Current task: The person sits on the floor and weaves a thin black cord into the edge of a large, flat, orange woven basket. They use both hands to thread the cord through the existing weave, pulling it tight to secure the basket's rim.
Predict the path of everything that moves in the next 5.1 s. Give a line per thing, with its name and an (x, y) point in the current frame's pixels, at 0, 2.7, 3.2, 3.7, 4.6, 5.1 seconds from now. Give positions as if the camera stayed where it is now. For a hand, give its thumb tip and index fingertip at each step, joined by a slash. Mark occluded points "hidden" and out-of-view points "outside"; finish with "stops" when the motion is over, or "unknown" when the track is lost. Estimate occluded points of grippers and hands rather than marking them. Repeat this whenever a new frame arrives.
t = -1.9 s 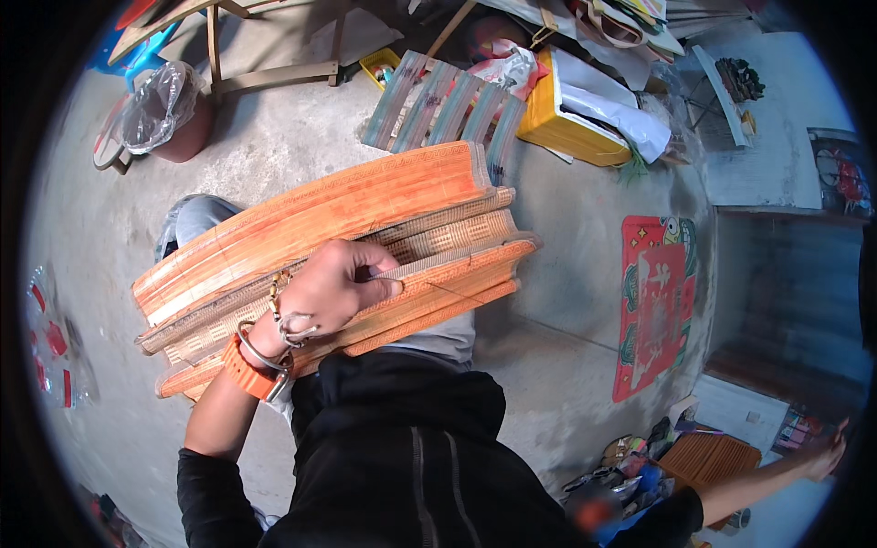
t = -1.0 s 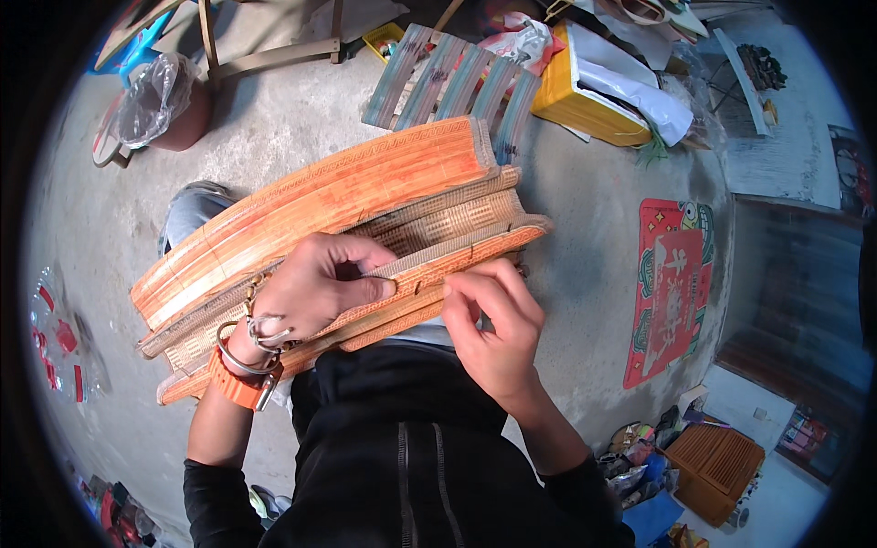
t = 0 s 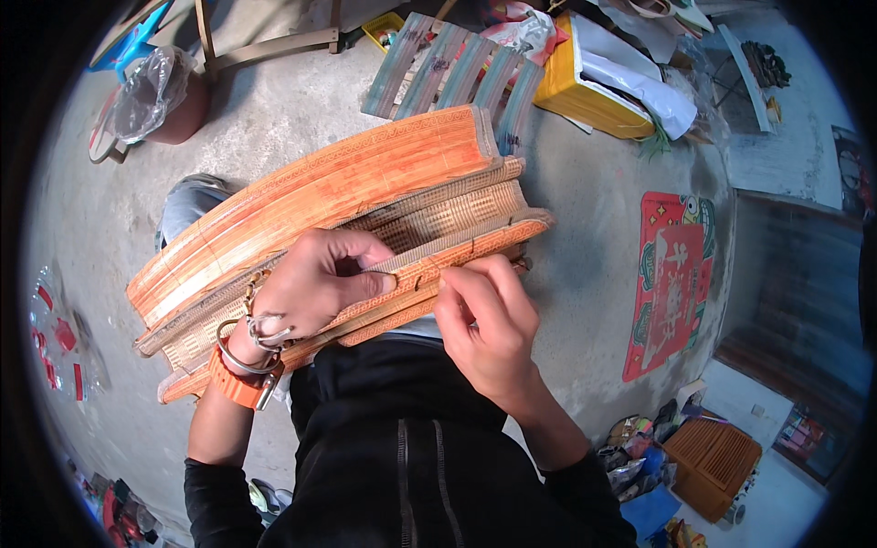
orange woven bamboo basket: (337, 241) (335, 245) (324, 249) stops
thin black cord with needle: (436, 281) hidden (451, 248) (461, 212) (456, 210) (466, 211)
left hand: (391, 286)/(389, 275) (395, 328)/(392, 309) (378, 334)/(394, 306) (372, 347)/(375, 315) (372, 360)/(376, 342) (376, 372)/(383, 361)

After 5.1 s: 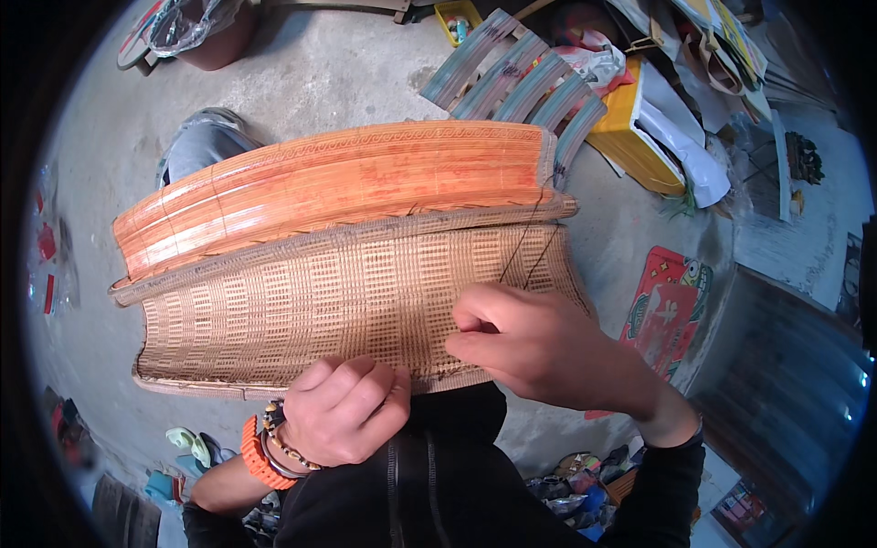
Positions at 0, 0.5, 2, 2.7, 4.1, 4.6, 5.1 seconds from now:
thin black cord with needle: (529, 249) (535, 242) (445, 313) (425, 316) (417, 307) (494, 251) (562, 360)
left hand: (386, 390)/(398, 383) (389, 367)/(395, 350) (393, 351)/(389, 327) (393, 350)/(393, 324) (393, 340)/(391, 316) (395, 326)/(390, 307) (400, 328)/(394, 306)
right hand: (482, 353)/(489, 353) (450, 345)/(440, 346) (432, 307)/(431, 301) (434, 316)/(426, 311) (436, 308)/(422, 295) (432, 340)/(430, 330) (822, 436)/(828, 409)

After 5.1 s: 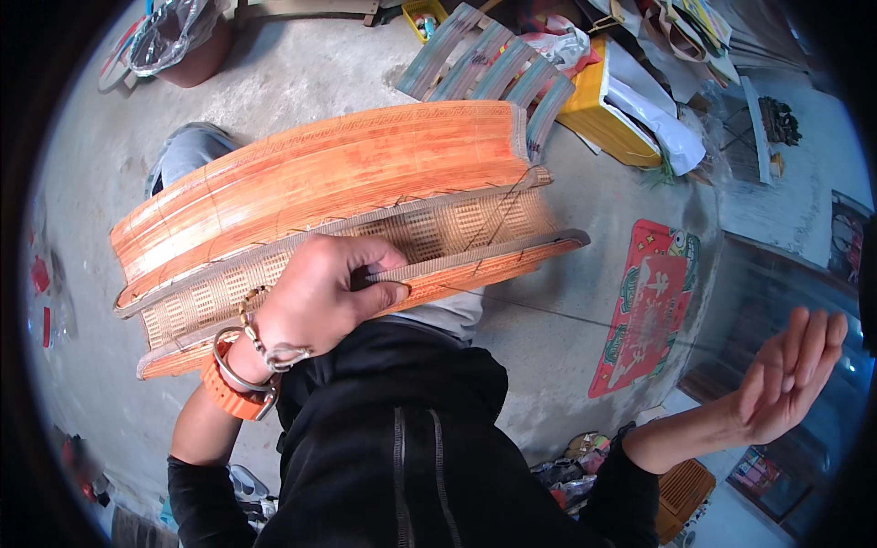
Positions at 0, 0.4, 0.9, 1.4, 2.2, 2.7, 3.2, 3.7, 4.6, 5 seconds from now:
orange woven bamboo basket: (343, 230) (348, 227) (351, 222) (359, 220) (344, 220) (350, 223) (354, 224) (368, 216) stops
thin black cord with needle: (555, 314) (496, 251) (490, 233) (571, 237) (583, 340) (570, 351) (559, 332) (473, 290) (427, 292) (427, 293)
left hand: (396, 298)/(389, 277) (406, 331)/(411, 318) (410, 329)/(411, 323) (415, 320)/(418, 310) (397, 278)/(389, 262) (390, 278)/(385, 258) (394, 288)/(385, 269) (392, 289)/(384, 275) (395, 293)/(400, 272) (393, 293)/(396, 277)
right hand: (827, 354)/(827, 327) (658, 279)/(648, 265) (541, 205)/(529, 211) (639, 219)/(631, 217) (804, 433)/(803, 416) (794, 474)/(793, 475) (800, 444)/(803, 436) (478, 309)/(466, 313) (429, 295)/(421, 310) (430, 297)/(422, 310)

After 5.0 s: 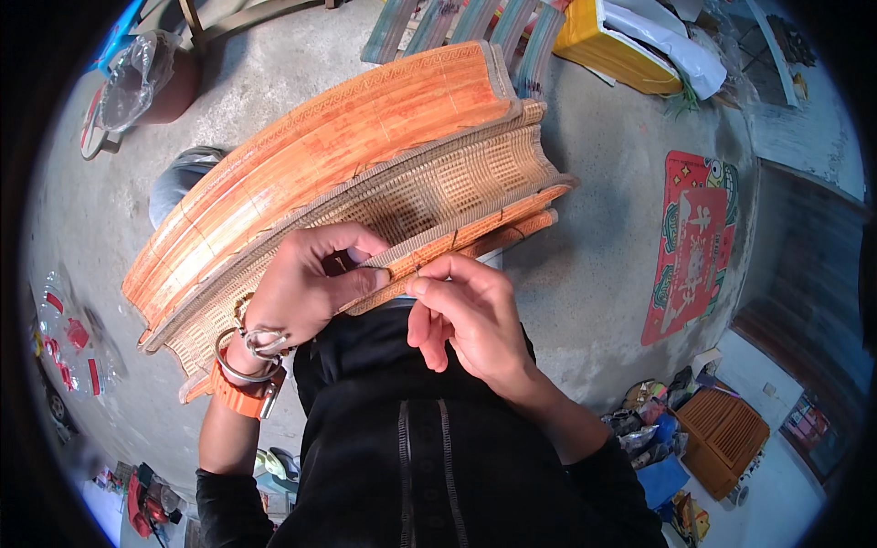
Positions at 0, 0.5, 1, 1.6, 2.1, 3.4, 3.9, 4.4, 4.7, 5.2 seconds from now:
orange woven bamboo basket: (343, 200) (344, 198) (343, 199) (337, 205) (318, 217) (315, 224) (307, 231) (305, 233) (306, 233) (300, 229)
thin black cord with needle: (415, 274) (414, 270) (411, 270) (410, 288) (408, 275) (657, 199) (419, 250) (447, 172) (446, 173) (419, 170)
left hand: (382, 279)/(383, 261) (382, 277)/(381, 260) (383, 277)/(385, 261) (383, 294)/(390, 283) (385, 291)/(378, 288) (336, 327)/(340, 313) (347, 336)/(345, 321) (354, 349)/(351, 328) (356, 350)/(354, 329) (345, 328)/(345, 307)
right hand: (418, 278)/(413, 293) (417, 278)/(412, 293) (418, 271)/(411, 284) (417, 298)/(421, 277) (417, 256)/(421, 248) unknown

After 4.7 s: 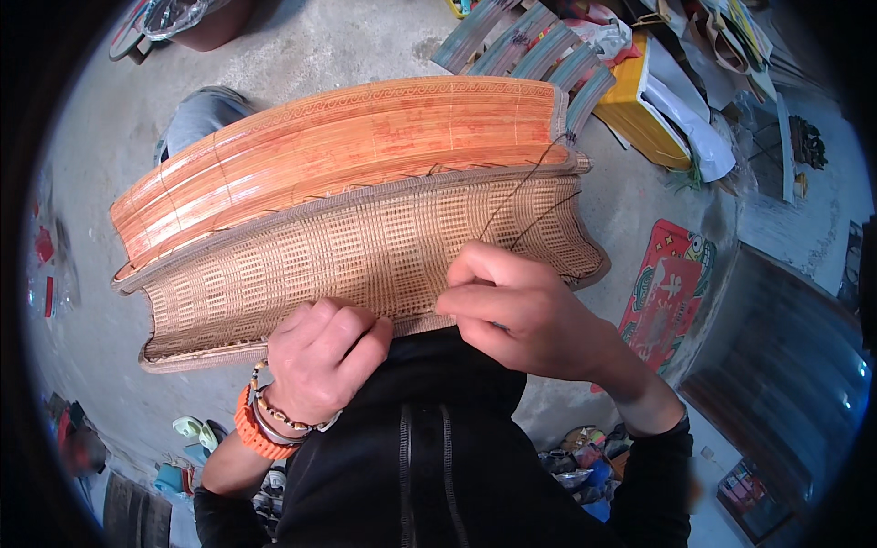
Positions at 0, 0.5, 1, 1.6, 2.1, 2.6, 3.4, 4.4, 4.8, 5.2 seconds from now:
thin black cord with needle: (521, 203) (500, 192) (497, 195) (472, 201) (471, 206) (472, 205) (525, 203) (497, 214) (503, 203) (543, 202)
left hand: (374, 347)/(382, 325) (369, 322)/(381, 301) (373, 298)/(373, 278) (377, 282)/(375, 273) (377, 282)/(374, 273) (377, 286)/(375, 273) (374, 333)/(386, 317) (376, 300)/(387, 286) (382, 278)/(383, 271) (379, 283)/(384, 272)
right hand: (463, 319)/(464, 317) (436, 303)/(421, 292) (437, 296)/(426, 274) (437, 314)/(436, 305) (419, 311)/(405, 314) (421, 307)/(407, 309) (416, 288)/(429, 285) (558, 179)/(560, 162) (553, 180)/(558, 174) (622, 176)/(628, 177)

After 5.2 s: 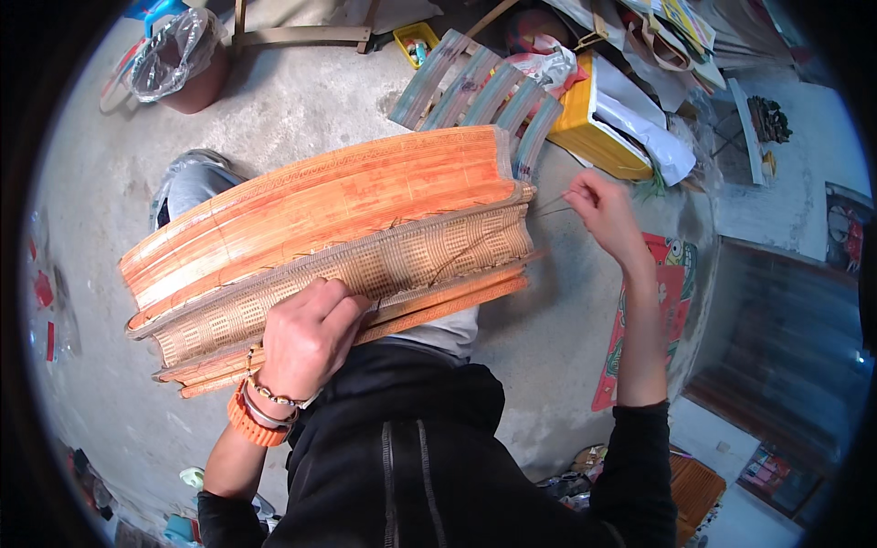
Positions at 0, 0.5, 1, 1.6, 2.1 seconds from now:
orange woven bamboo basket: (332, 252) (325, 264) (327, 267) (319, 264) (309, 266)
thin black cord with needle: (493, 233) (441, 249) (449, 215) (440, 224) (425, 241)
left hand: (353, 320)/(355, 310) (352, 325)/(355, 319) (359, 336)/(357, 333) (356, 302)/(352, 289) (358, 312)/(354, 298)
right hand: (561, 195)/(568, 196) (488, 251)/(479, 240) (385, 300)/(386, 292) (379, 304)/(383, 306) (426, 329)/(418, 317)

